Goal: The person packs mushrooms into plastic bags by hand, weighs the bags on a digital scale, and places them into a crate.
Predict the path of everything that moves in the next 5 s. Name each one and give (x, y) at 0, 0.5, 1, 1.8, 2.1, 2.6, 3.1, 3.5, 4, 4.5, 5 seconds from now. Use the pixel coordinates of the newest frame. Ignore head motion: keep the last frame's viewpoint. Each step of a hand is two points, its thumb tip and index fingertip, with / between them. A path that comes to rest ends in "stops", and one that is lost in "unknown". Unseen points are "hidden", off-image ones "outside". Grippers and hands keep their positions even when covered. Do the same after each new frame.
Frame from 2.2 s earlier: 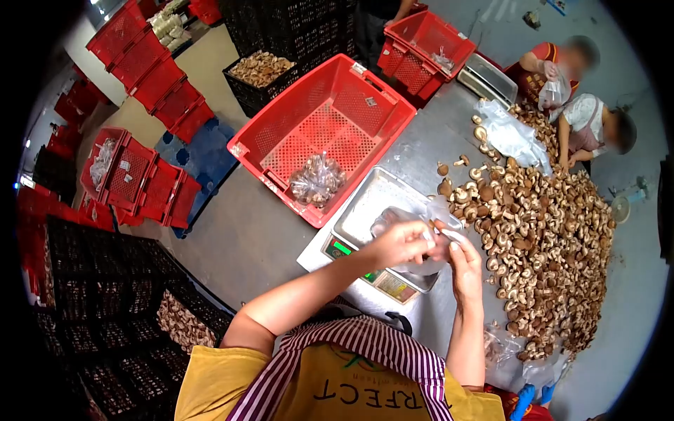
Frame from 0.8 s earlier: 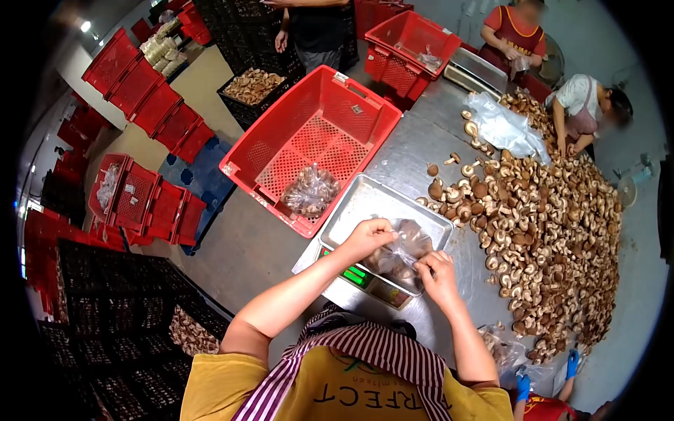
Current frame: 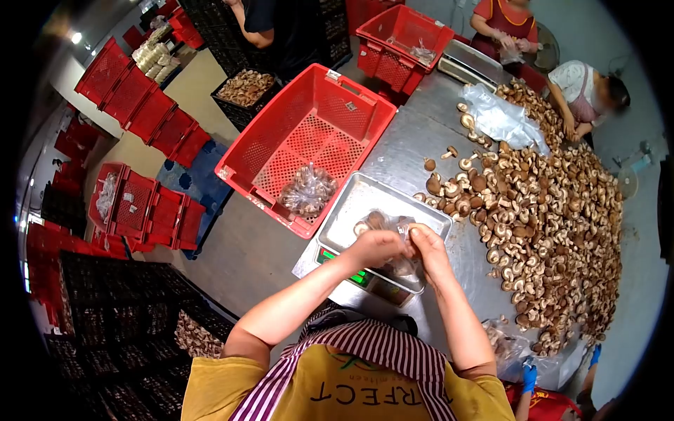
clear bag of mushrooms: (392, 244) (395, 244) (324, 174) (327, 191) (308, 200) (319, 176) stops
clear bag of mushrooms: (504, 343) (504, 343) (504, 343) (504, 343) (503, 340) (483, 346) (501, 327) (446, 223) (401, 235) (398, 242) (398, 240)
left hand: (401, 246)/(403, 255) (388, 244)/(395, 220) (310, 135)/(313, 136) (344, 153)/(344, 151) (332, 167)/(326, 167) (316, 181)/(321, 166) (312, 177)/(316, 167) (379, 202)/(376, 168) (357, 213)/(354, 186) (377, 211)/(381, 191) (383, 187)/(380, 188)
right hand: (415, 231)/(405, 232) (380, 251)/(382, 245) (416, 204)/(415, 198) (445, 234)/(442, 232) (491, 295)/(491, 291) (518, 341)/(524, 352) (538, 330)/(537, 327) (521, 260)/(512, 261) (450, 249)/(447, 236) (392, 217)/(397, 209) (391, 211)/(391, 198)

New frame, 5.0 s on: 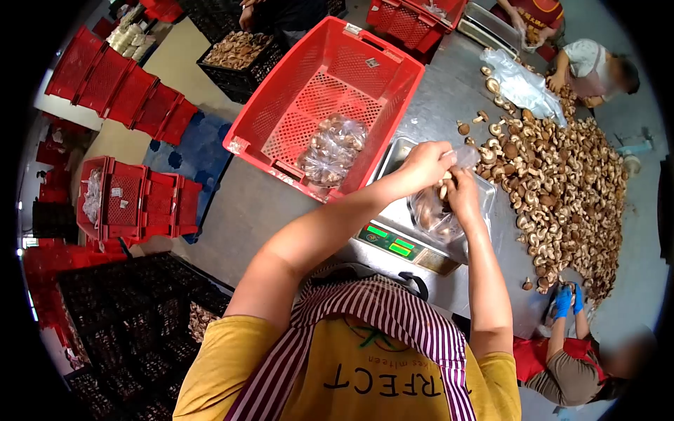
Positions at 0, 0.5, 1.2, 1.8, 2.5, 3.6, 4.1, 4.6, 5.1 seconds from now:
clear bag of mushrooms: (439, 208) (444, 212) (437, 206) (457, 210) (448, 219) (433, 209) (426, 200) (352, 100) (347, 120)
clear bag of mushrooms: hidden (562, 318) (562, 318) (562, 318) (562, 318) (562, 318) (562, 318) (551, 265) (529, 288)
brown shiitake mushroom: (447, 187) (522, 197) hidden hidden hidden hidden hidden hidden hidden
left hand: (453, 159)/(445, 159) (442, 176)/(437, 179) (426, 164)/(419, 158) (465, 179)/(464, 185) (460, 205)/(463, 213) (442, 162)/(447, 166) (435, 189)/(441, 172) (354, 74)/(357, 76) (343, 117)/(352, 111)
right hand: (448, 182)/(448, 168) (517, 206)/(520, 188) (536, 219)/(533, 215) (530, 207)/(522, 208) (497, 210)/(475, 200) (467, 203)/(461, 211) (430, 194)/(431, 181) (551, 254)/(555, 249) (548, 301)/(546, 306)

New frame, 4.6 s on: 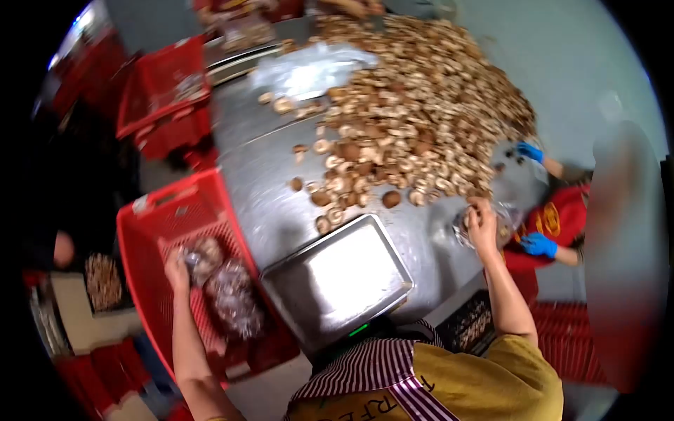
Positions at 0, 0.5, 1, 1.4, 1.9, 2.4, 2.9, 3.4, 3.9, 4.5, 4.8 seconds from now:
clear bag of mushrooms: (202, 258) (218, 262) (227, 264) (214, 263) stops
clear bag of mushrooms: (482, 226) (477, 222) (442, 188) (329, 299) (328, 313) (336, 317) (344, 313) (334, 323) (345, 305) (337, 321) (340, 331)
brown shiitake mushroom: hidden hidden hidden hidden hidden hidden hidden hidden (312, 319) (407, 273) (432, 272)
left hand: (180, 253)/(183, 250) (213, 273)/(212, 260) (218, 260)/(218, 252) (273, 280)/(263, 259) (254, 334)/(241, 314) (345, 350)/(327, 341) (320, 365)/(323, 358) (325, 368)/(329, 361) (308, 367)/(305, 350) (321, 358)/(310, 348) (331, 366)/(316, 356)
right hand: (472, 210)/(471, 202) (503, 213)/(505, 214) (507, 197)/(501, 195) (403, 256)/(395, 260) (453, 241)/(443, 228) (390, 315)/(396, 295) (425, 275)/(422, 280) (350, 316)/(346, 312) (312, 327)/(308, 312) (425, 270)/(412, 253) (412, 319)/(427, 252)

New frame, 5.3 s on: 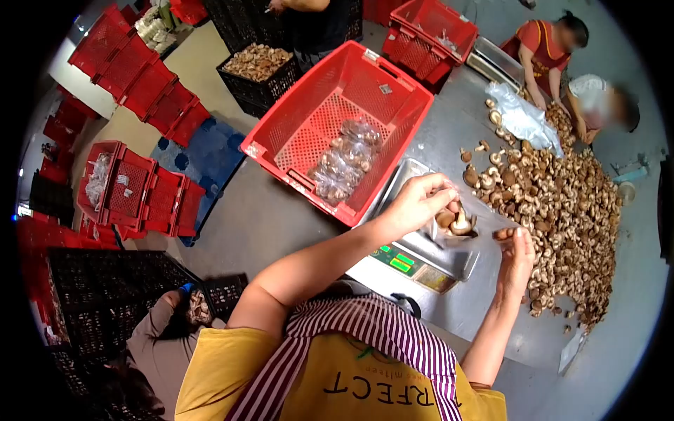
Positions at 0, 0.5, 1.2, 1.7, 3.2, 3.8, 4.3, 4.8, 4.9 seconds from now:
clear bag of mushrooms: (455, 221) (439, 231) (439, 224) (440, 214) (382, 117) stops
empty clear plastic bag: hidden hidden hidden hidden hidden (518, 116) (504, 118) (497, 179) (497, 177)
left hand: (454, 191)/(456, 198) (464, 218)/(465, 228) (451, 218)/(449, 224) (441, 204)/(449, 183) (362, 101)/(360, 107) (350, 99)/(345, 97) (425, 114)/(428, 118) (491, 163)/(491, 168) (493, 177)/(493, 180)
right hand: (516, 229)/(508, 232) (472, 211)/(461, 209) (459, 198)/(447, 195) (454, 231)/(455, 230) (502, 160)/(501, 160) (513, 109)/(522, 110) (525, 128)/(518, 125) (523, 210)/(515, 203) (542, 232)/(541, 227)

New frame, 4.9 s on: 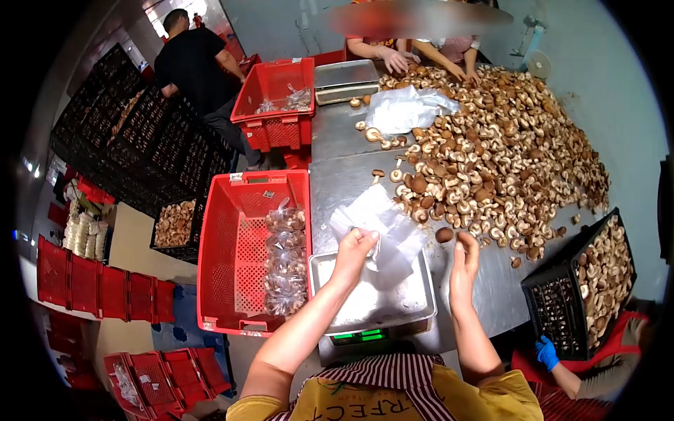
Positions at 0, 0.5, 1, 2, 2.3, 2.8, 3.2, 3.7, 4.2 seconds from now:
empty clear plastic bag: (379, 232) (463, 312) (490, 298) (482, 304) (482, 307) (486, 298) (481, 313) (463, 319) (460, 321)
left hand: (375, 236)/(379, 237) (469, 297)/(467, 300) (459, 313)/(455, 315) (488, 283)/(488, 284) (489, 292)/(489, 297) (485, 288)/(479, 300) (483, 297)/(478, 311) (422, 315)/(409, 309) (439, 323)/(438, 319)
right hand: (461, 244)/(458, 237) (479, 298)/(477, 300) (531, 282)/(527, 286) (503, 294)/(502, 290) (500, 297)/(498, 293) (506, 292)/(499, 296) (487, 306)/(485, 307) (501, 290)/(504, 294) (491, 296)/(487, 296)

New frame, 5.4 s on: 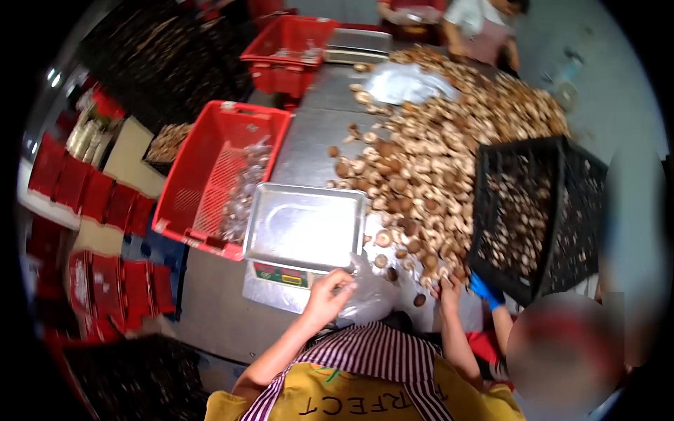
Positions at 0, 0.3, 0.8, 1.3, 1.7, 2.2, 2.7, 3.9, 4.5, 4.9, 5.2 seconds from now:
empty clear plastic bag: (365, 294) (373, 297) (379, 295) (383, 294) (385, 294) (384, 292) (390, 296) (400, 293) (399, 287) (398, 287) (418, 287)
left hand: (353, 287)/(350, 286) (351, 287)/(348, 286) (357, 284)/(355, 283) (365, 278)/(363, 279) (364, 270)/(364, 271) (361, 268)/(364, 268) (364, 281)/(369, 279) (390, 273)/(392, 274) (379, 265)/(385, 262) (379, 266)/(384, 262) (402, 268)/(414, 263)
right hand: (443, 278)/(449, 275) (442, 280)/(449, 276) (447, 287)/(455, 283) (458, 287)/(460, 287) (462, 293)/(462, 292) (470, 276)/(470, 273) (469, 266)/(465, 268) (480, 256)/(484, 261) (508, 234)/(500, 237) (541, 217)/(537, 214) (506, 246)/(510, 242)

